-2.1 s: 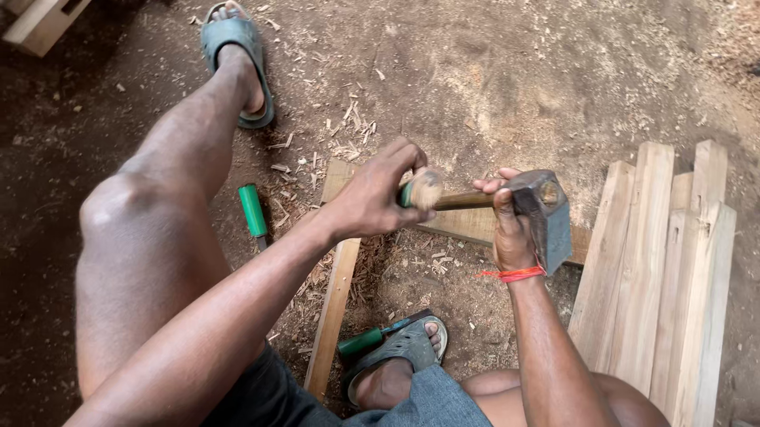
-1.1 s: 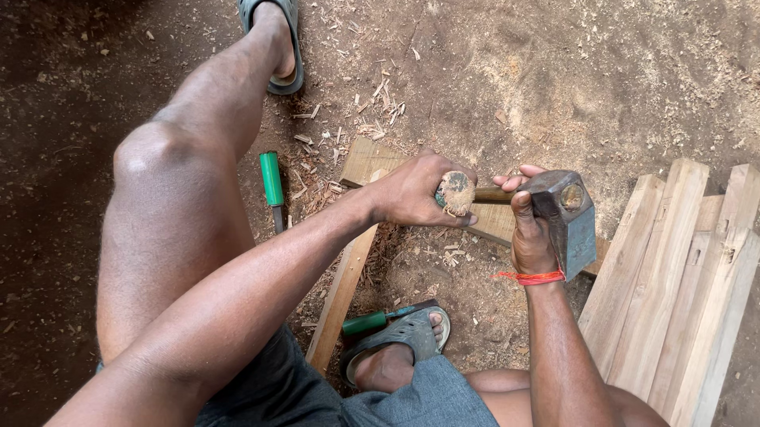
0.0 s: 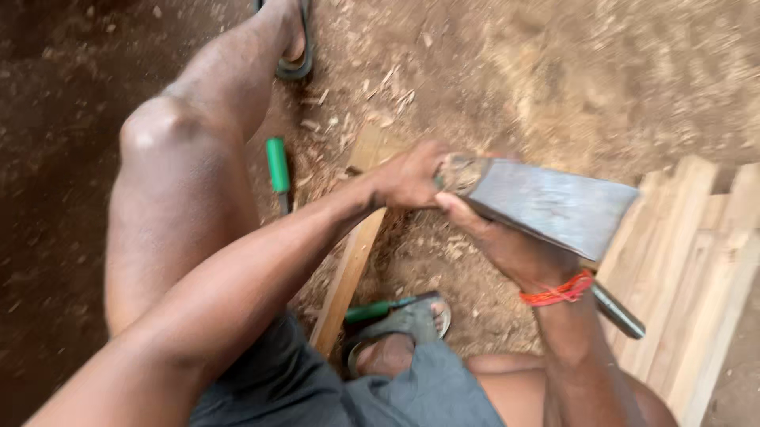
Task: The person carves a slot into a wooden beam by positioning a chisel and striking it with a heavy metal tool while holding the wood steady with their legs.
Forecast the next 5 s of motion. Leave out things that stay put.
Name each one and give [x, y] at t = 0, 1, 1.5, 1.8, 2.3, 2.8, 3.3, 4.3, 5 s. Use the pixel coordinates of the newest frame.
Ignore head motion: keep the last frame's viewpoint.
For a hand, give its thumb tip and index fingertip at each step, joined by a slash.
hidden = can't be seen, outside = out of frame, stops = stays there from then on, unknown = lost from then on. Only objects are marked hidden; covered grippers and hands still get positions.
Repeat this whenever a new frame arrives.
adze with steel head and wooden handle: [546, 216] [552, 201] [571, 184] [545, 179] [518, 181] [563, 180] [508, 187] [611, 225] [696, 231]
wide chisel with dark green handle: [449, 177] [434, 192] [442, 186] [437, 185] [432, 164] [429, 164] [430, 162] [430, 172] [455, 151]
left hand: [463, 213]/[470, 185] [512, 53]/[517, 16] [446, 199]/[461, 180] [433, 172]/[434, 151] [447, 194]/[442, 179] [449, 186]/[439, 180] [439, 189]/[424, 182] [465, 195]/[444, 187] [478, 171]/[461, 165]
right hand: [446, 203]/[470, 179] [470, 213]/[471, 204] [478, 191]/[494, 195] [462, 185]/[479, 176] [445, 184]/[460, 168] [450, 171]/[460, 163] [426, 181]/[435, 169] [508, 194]/[509, 183] [595, 202]/[595, 169]

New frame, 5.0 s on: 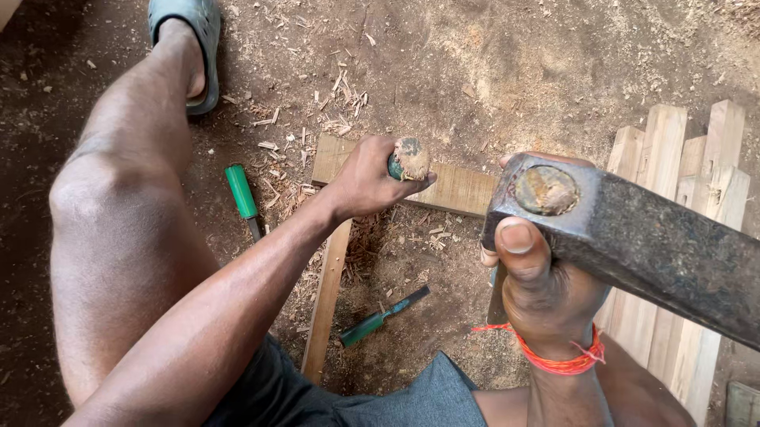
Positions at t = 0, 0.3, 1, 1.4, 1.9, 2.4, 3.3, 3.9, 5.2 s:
adze with steel head and wooden handle: [617, 237] [606, 236] [488, 169] [458, 178] [426, 202] [429, 196] [576, 238] [572, 240] [519, 221]
wide chisel with dark green handle: [405, 161] [402, 163] [380, 180] [388, 172] [367, 184] [379, 190] [409, 177] [410, 179] [381, 174]
left hand: [430, 179]/[414, 174] [430, 177]/[414, 173] [407, 187]/[396, 178] [400, 185]/[388, 185] [391, 202]/[385, 192] [398, 221]/[396, 194] [432, 190]/[413, 188] [433, 196]/[414, 185] [399, 203]/[395, 186]
right hand: [511, 226]/[522, 177] [504, 229]/[518, 177] [399, 182]/[411, 170] [382, 184]/[397, 176] [355, 205]/[381, 194] [361, 204]/[384, 198] [460, 221]/[481, 172] [450, 225]/[484, 162] [418, 211]/[452, 154]

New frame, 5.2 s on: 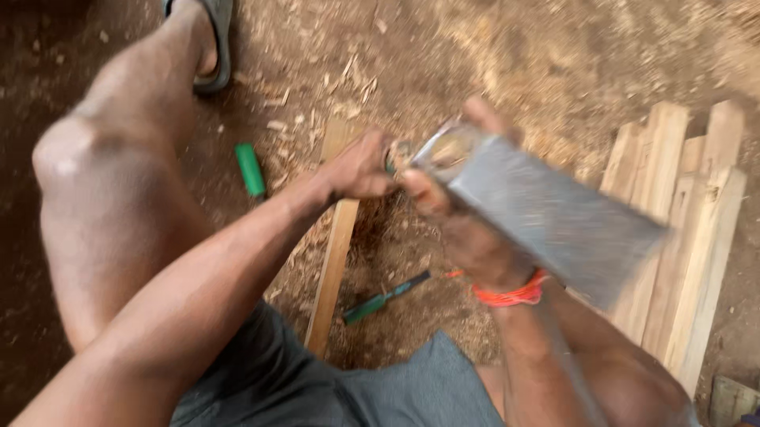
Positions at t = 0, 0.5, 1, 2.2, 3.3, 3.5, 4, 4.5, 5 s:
adze with steel head and wooden handle: [534, 211] [577, 224] [459, 209] [467, 207] [465, 210] [467, 212] [464, 208] [460, 208] [461, 202]
wide chisel with dark green handle: [397, 159] [383, 169] [370, 179] [331, 117] stops
narrow chisel with bright green handle: [252, 176] [252, 176] [252, 176] [252, 176] [388, 108] [393, 138] [382, 137] [379, 133] [404, 146]
left hand: [407, 193]/[402, 175] [396, 192]/[397, 179] [394, 194]/[382, 189] [290, 110]/[252, 105] [401, 130]/[387, 133] [405, 152]/[388, 152] [409, 148]/[383, 151] [408, 140]/[385, 144] [426, 158]/[405, 157]
right hand: [431, 199]/[467, 142] [389, 217]/[403, 181] [390, 199]/[424, 138] [437, 192]/[428, 182] [433, 198]/[432, 179] [434, 200]/[432, 179] [430, 198]/[427, 178] [424, 199]/[421, 182] [428, 191]/[418, 185]

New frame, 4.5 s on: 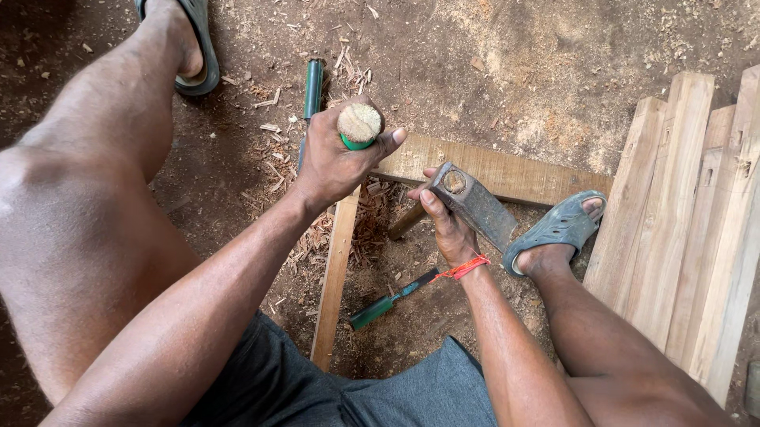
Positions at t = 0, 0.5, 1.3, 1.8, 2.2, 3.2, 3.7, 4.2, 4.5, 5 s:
adze with steel head and wooden handle: [465, 204] [466, 197] [484, 141] [442, 152] [690, 179] [421, 190] [462, 226] [470, 220] [466, 224] [460, 208]
narrow chisel with bright green handle: [359, 130] [389, 143] [383, 148] [370, 153] [367, 166] [353, 159] [371, 170] [337, 131] [334, 131] [350, 135]
left hand: [404, 135]/[379, 140] [424, 153]/[402, 152] [402, 152]/[408, 136] [401, 166]/[387, 163] [396, 175]/[386, 170] [381, 184]/[372, 171] [407, 188]/[387, 189] [386, 133]/[362, 149] [382, 132]/[362, 146] [401, 142]/[378, 148]
right hand: [425, 197]/[422, 178] [429, 188]/[420, 181] [393, 167]/[405, 144] [361, 162]/[382, 162] [515, 190]/[496, 176] [351, 199]/[365, 153] [419, 213]/[423, 195] [429, 211]/[434, 188] [423, 214]/[430, 189] [412, 195]/[418, 176]

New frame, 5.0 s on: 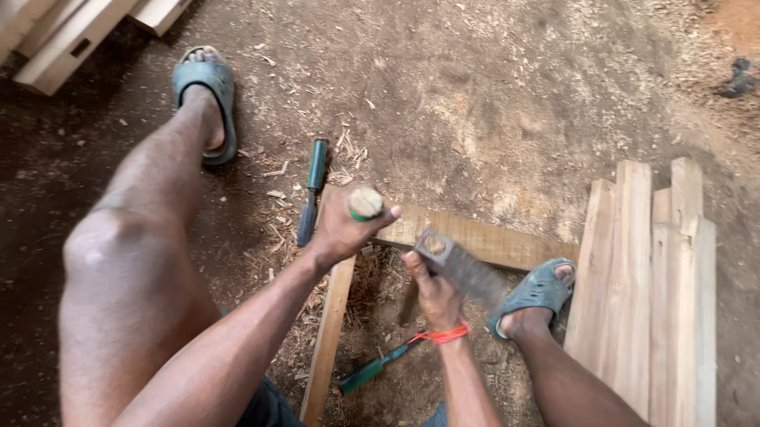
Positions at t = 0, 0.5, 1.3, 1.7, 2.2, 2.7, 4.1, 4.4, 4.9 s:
adze with steel head and wooden handle: [454, 266] [418, 197] [572, 227] [462, 254] [470, 281] stops
narrow chisel with bright green handle: [363, 208] [362, 218] [371, 229] [375, 224] [387, 213] [358, 225] [380, 288] stops
left hand: [401, 208]/[380, 212] [385, 223]/[394, 212] [398, 240]/[384, 236] [396, 237]/[385, 234] [420, 218]/[399, 221] [394, 215]/[379, 224] [392, 343]/[419, 329] [385, 339]/[417, 325] [386, 318]/[412, 309]
right hand: [410, 254]/[414, 236] [361, 219]/[390, 218] [428, 228]/[434, 206] [401, 267]/[422, 224] [429, 270]/[434, 245] [429, 275]/[435, 245] [436, 274]/[437, 248] stops

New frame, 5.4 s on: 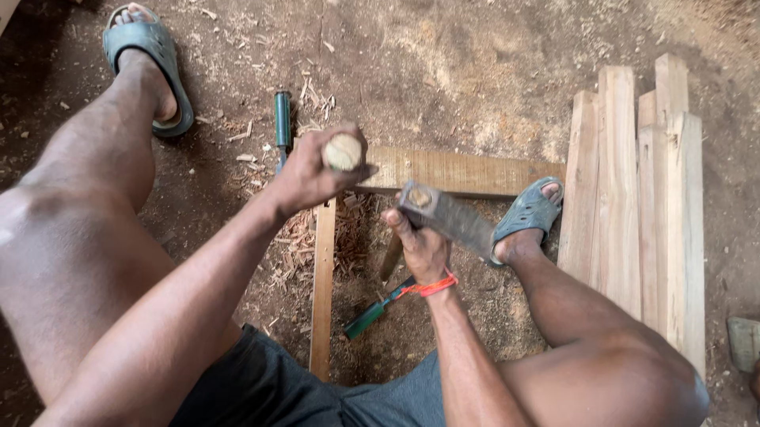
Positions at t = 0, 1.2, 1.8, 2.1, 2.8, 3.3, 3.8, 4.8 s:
adze with steel head and wooden handle: [442, 217] [426, 183] [443, 223] [427, 221] [441, 205] [438, 222] [446, 245] [436, 220]
narrow chisel with bright green handle: [341, 155] [340, 196] [340, 126] [327, 128] [309, 106] [243, 192] [231, 197] [231, 197]
narrow wooden beam with a slot: [323, 279] [323, 279] [323, 279] [323, 279] [323, 279] [323, 279] [294, 280] [281, 282]
left hand: [372, 172]/[362, 165] [363, 207]/[353, 191] [368, 96]/[361, 98] [350, 85]/[345, 94] [336, 58]/[327, 63] [267, 136]/[217, 128] [353, 238]/[331, 196] [320, 226]/[308, 216]
right hand: [397, 221]/[397, 202] [351, 197]/[363, 178] [407, 204]/[402, 200] [395, 209]/[390, 202] [409, 197]/[398, 194] [403, 215]/[395, 208] [412, 237]/[404, 227] [434, 233]/[423, 209]

